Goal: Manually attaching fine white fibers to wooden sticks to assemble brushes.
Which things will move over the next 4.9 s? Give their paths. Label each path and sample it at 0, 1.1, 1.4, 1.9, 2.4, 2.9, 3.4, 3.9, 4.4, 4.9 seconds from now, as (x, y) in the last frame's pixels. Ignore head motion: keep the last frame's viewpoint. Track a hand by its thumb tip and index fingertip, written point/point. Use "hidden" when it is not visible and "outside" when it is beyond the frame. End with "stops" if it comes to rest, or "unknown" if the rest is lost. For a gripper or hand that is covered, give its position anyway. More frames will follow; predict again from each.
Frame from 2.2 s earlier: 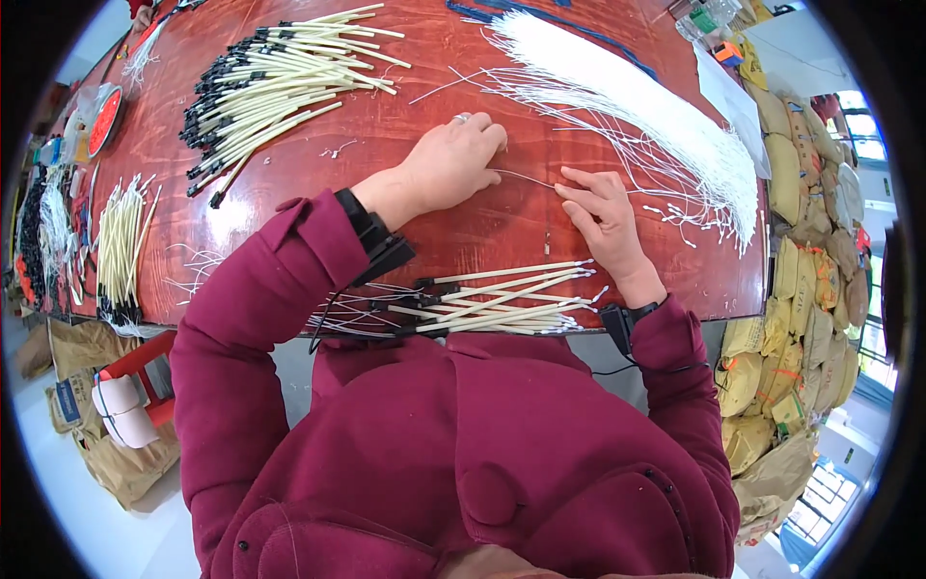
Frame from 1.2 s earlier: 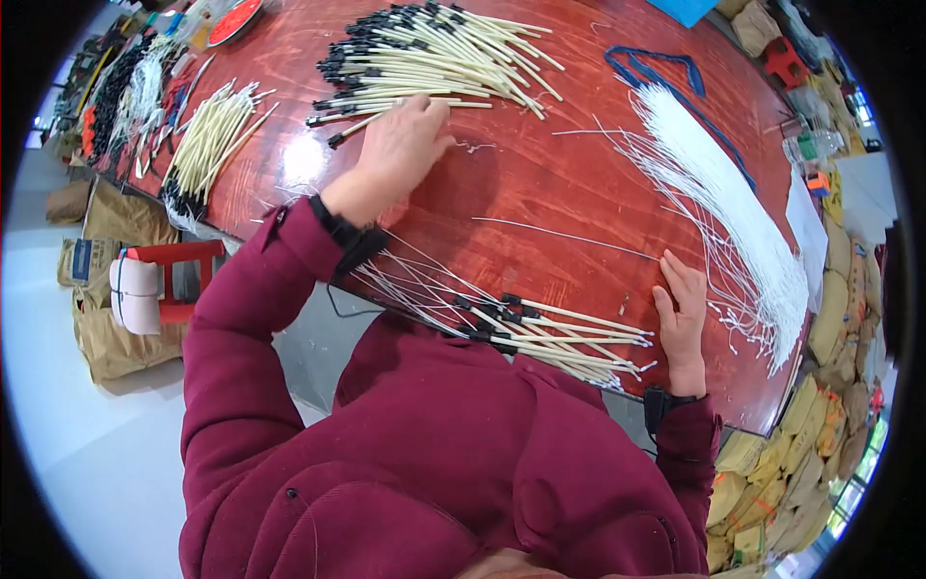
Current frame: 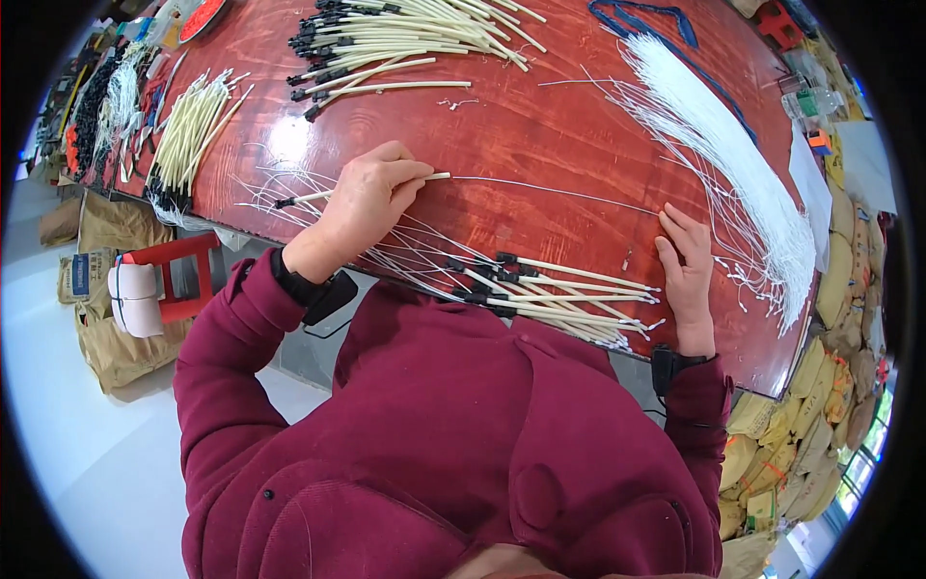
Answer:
thin white fiber: hidden (568, 185) (566, 185) (581, 194) (628, 205) (701, 259) (718, 270) (478, 196) (490, 212) hidden
cream stick with black tip: (362, 188) (362, 188) (364, 187) (450, 158) (523, 185) (541, 203) (534, 210) (569, 255) (576, 269) (576, 269)
left hand: (419, 182)/(428, 173) (424, 180)/(433, 171) (424, 180)/(433, 169) (505, 175)/(507, 172) (488, 163)/(478, 146) (521, 193)/(516, 178) (542, 205)/(538, 195) (291, 151)/(287, 143) (523, 154)/(526, 130) (650, 174)/(654, 156)

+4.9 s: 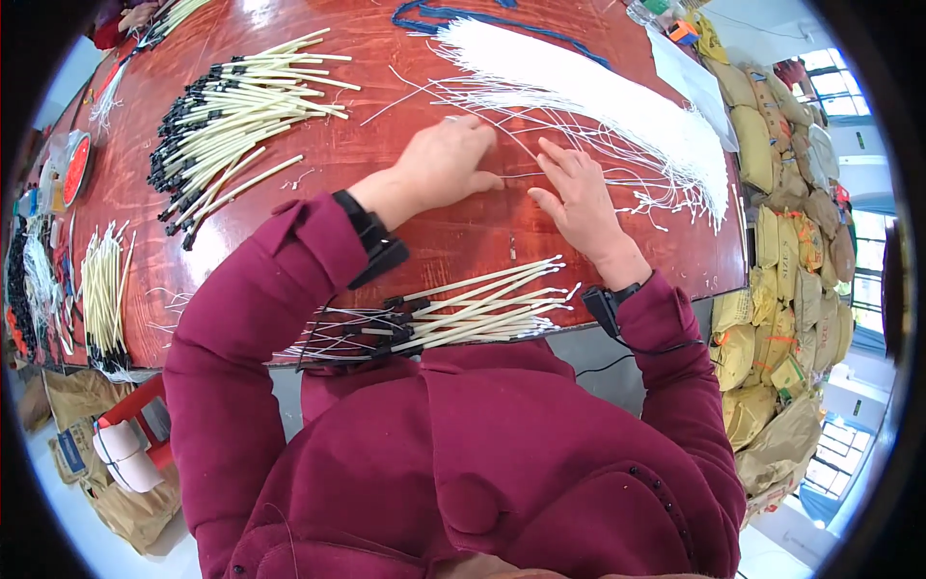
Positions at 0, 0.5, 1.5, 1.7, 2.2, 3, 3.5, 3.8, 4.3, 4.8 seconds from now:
thin white fiber: (532, 174) (508, 188) (398, 243) (399, 233) (404, 230) (425, 234) (471, 243) (465, 248) (451, 237) (472, 208)
cream stick with black tip: (239, 190) (239, 190) (238, 199) (240, 210) (237, 297) (310, 242) (386, 216) (401, 217) (396, 219) (410, 212)
left hand: (488, 171)/(485, 150) (385, 215)/(382, 209) (232, 209)/(225, 198) (232, 238)/(226, 228) (239, 303)/(233, 300) (312, 260)/(310, 250) (291, 261)/(282, 243) (327, 254)/(326, 238) (332, 251)/(342, 241) (351, 245)/(359, 234)
right hand: (540, 190)/(545, 155) (555, 205)/(558, 161) (498, 287)/(495, 220) (499, 273)/(497, 212) (496, 268)/(498, 209) (478, 280)/(475, 215) (470, 250)/(468, 189) (468, 256)/(448, 208) (474, 288)/(463, 240) (462, 275)/(459, 224)

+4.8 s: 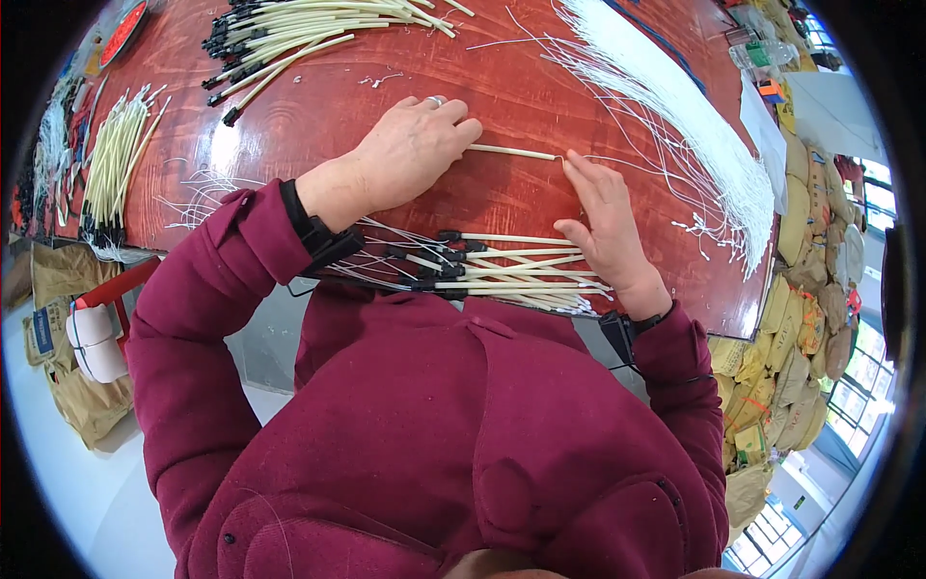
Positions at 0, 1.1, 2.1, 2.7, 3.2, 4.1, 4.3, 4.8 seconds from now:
thin white fiber: (586, 158) (653, 172) (651, 174) (650, 175) (648, 179) (657, 187) (346, 131) (398, 205)
cream stick with black tip: (486, 148) (498, 151) (501, 154) (503, 157) (506, 155) (492, 157) (512, 173) (537, 240)
left hand: (448, 148)/(461, 139) (452, 141)/(456, 132) (457, 145)/(460, 136) (462, 147)/(465, 140) (475, 137)/(476, 130) (389, 157)/(397, 146) (280, 127)/(283, 127) (183, 170)/(176, 168)
right hand: (554, 219)/(565, 169) (579, 182)/(575, 173) (576, 182)/(572, 171) (570, 183)/(563, 168) (564, 181)/(559, 169) (594, 200)/(588, 188) (613, 220)/(607, 205) (640, 248)/(644, 209)

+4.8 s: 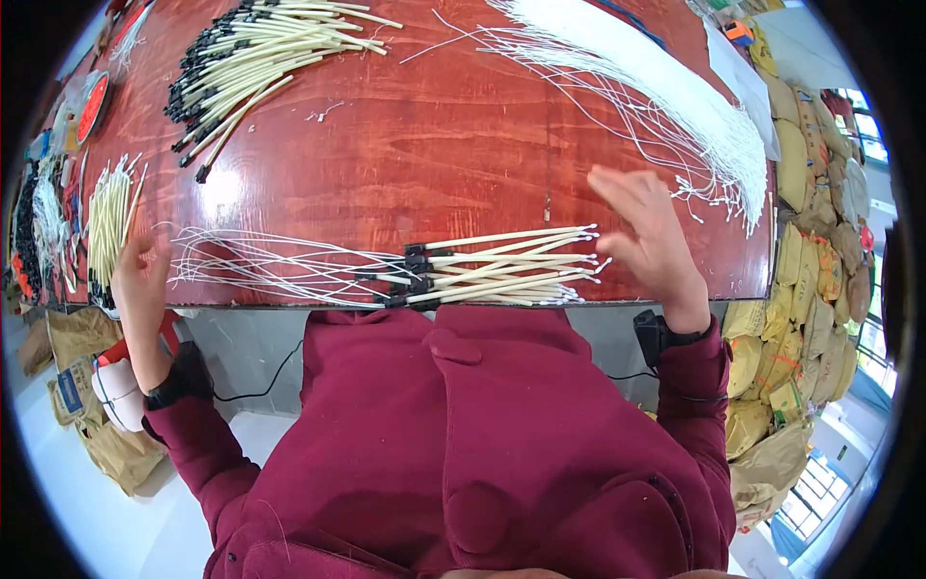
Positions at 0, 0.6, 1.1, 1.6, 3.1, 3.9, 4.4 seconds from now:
thin white fiber: hidden (527, 70) (527, 129) (511, 126) (432, 167) (436, 170) (441, 163)
cream stick with black tip: hidden (236, 116) (236, 116) (236, 116) (236, 116) (236, 120) (248, 197)
left hand: (161, 243)/(156, 242) (424, 100)/(420, 84) (474, 89)/(476, 82) (436, 114)/(431, 110) (314, 169)/(297, 174) (225, 126)/(231, 115) (258, 199)/(264, 185)
right hand: (594, 233)/(592, 189) (557, 166)/(572, 124) (568, 193)/(566, 150) (562, 196)/(569, 146) (557, 207)/(548, 168) (555, 214)/(544, 174) (557, 201)/(548, 166)

